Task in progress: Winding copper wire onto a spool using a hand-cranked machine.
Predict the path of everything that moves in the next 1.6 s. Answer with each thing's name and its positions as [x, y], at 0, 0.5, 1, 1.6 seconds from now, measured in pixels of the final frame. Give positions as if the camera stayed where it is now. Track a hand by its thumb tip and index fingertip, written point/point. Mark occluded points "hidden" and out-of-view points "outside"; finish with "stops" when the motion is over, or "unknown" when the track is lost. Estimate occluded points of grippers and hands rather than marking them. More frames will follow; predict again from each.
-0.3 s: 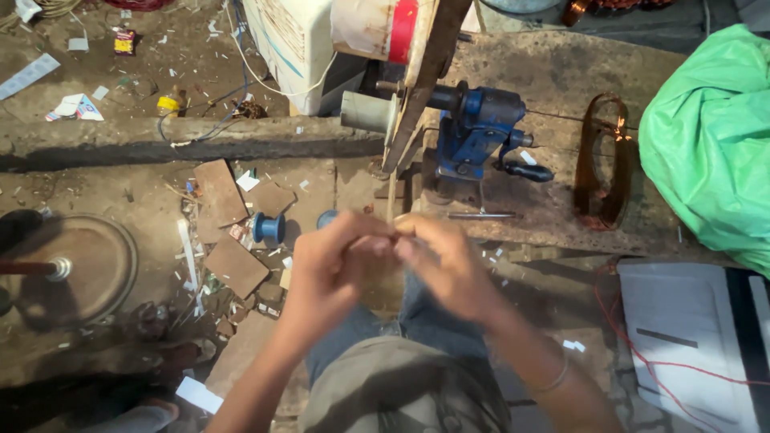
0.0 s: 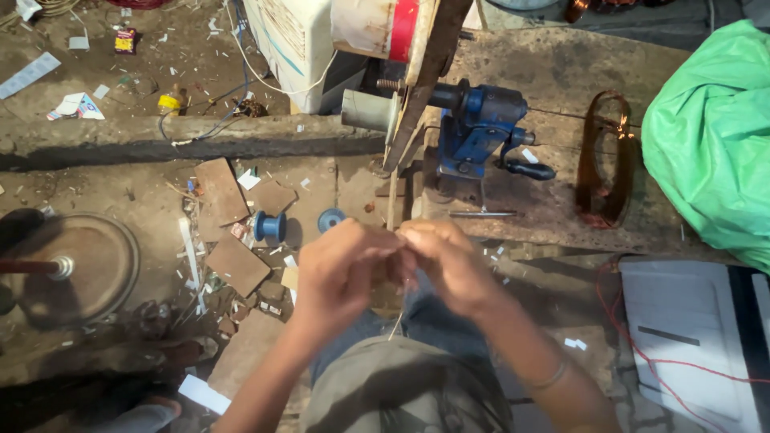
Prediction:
copper wire coil: [391, 259] [407, 252] [609, 161] [609, 161]
hand-cranked wooden winding frame with cylinders: [415, 78] [415, 78] [415, 78] [416, 140]
left hand: [372, 259]/[392, 243] [292, 209]/[316, 178] [326, 142]/[295, 90] [367, 234]/[375, 247]
right hand: [412, 238]/[403, 268] [509, 269]/[484, 264] [552, 270]/[562, 266] [501, 196]/[510, 187]

